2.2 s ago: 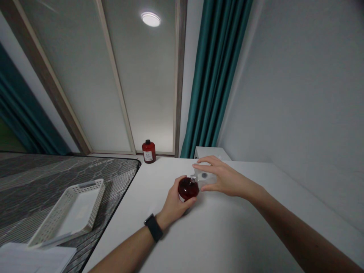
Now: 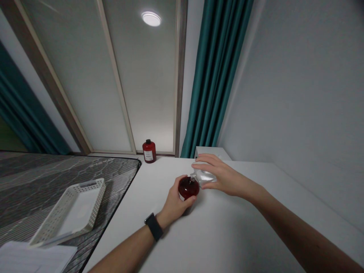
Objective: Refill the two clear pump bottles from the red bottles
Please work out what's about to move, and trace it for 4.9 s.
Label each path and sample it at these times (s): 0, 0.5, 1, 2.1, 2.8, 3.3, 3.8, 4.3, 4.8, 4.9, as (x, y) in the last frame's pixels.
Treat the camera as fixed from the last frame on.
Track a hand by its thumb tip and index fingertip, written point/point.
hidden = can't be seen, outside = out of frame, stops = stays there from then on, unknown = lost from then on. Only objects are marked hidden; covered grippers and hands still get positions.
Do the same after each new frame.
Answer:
clear square bottle without pump: (205, 174) (205, 174) (205, 174) (205, 173) (205, 173) (206, 174) (206, 178) (206, 186) stops
right hand: (201, 189)/(191, 169) (201, 188)/(191, 169) (202, 186)/(190, 169) (203, 184)/(190, 171) (205, 184)/(191, 170) (204, 184)/(192, 166) (204, 187)/(201, 164) (203, 189)/(209, 176) stops

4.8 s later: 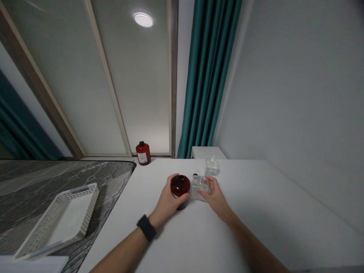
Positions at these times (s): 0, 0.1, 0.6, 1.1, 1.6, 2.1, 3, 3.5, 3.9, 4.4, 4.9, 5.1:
clear square bottle without pump: (200, 187) (200, 187) (202, 187) (203, 186) (205, 184) (205, 184) (207, 179) (198, 162) (188, 158) (187, 158) (180, 154) (179, 154)
left hand: (186, 194)/(180, 175) (187, 193)/(180, 175) (185, 195)/(183, 177) (184, 193)/(182, 175) (185, 193)/(186, 177) (180, 185)/(182, 171) (179, 180)/(180, 169) (177, 161)/(179, 161) (182, 157)/(182, 152) (186, 159)/(187, 152) (178, 155)/(178, 148) (178, 154)/(177, 148)
right hand: (199, 189)/(204, 178) (199, 189)/(204, 178) (201, 188)/(207, 177) (202, 188)/(208, 176) (203, 188)/(209, 175) (202, 189)/(210, 176) (203, 185)/(210, 172) (196, 168)/(201, 155) (187, 165)/(191, 151) (188, 166)/(190, 150) (190, 187)/(183, 164) (187, 192)/(179, 173)

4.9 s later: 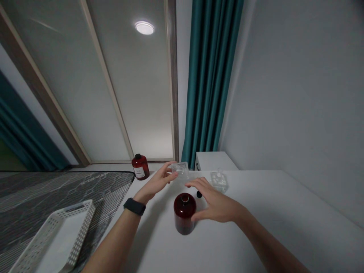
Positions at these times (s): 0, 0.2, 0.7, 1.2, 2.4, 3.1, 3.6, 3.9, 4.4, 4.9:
uncapped dark red bottle: (185, 214) (185, 213) (189, 202) stops
clear square bottle without pump: (180, 171) (179, 170) (179, 169) (180, 167) (188, 170) stops
left hand: (177, 172)/(177, 163) (176, 172)/(176, 163) (177, 171)/(176, 161) (178, 170)/(177, 159) (185, 177)/(187, 159) (184, 181)/(188, 161) (184, 181)/(189, 163) stops
right hand: (190, 222)/(182, 188) (187, 228)/(178, 199) (191, 209)/(184, 189) (196, 184)/(192, 176) (193, 175)/(191, 161) (194, 180)/(192, 164) stops

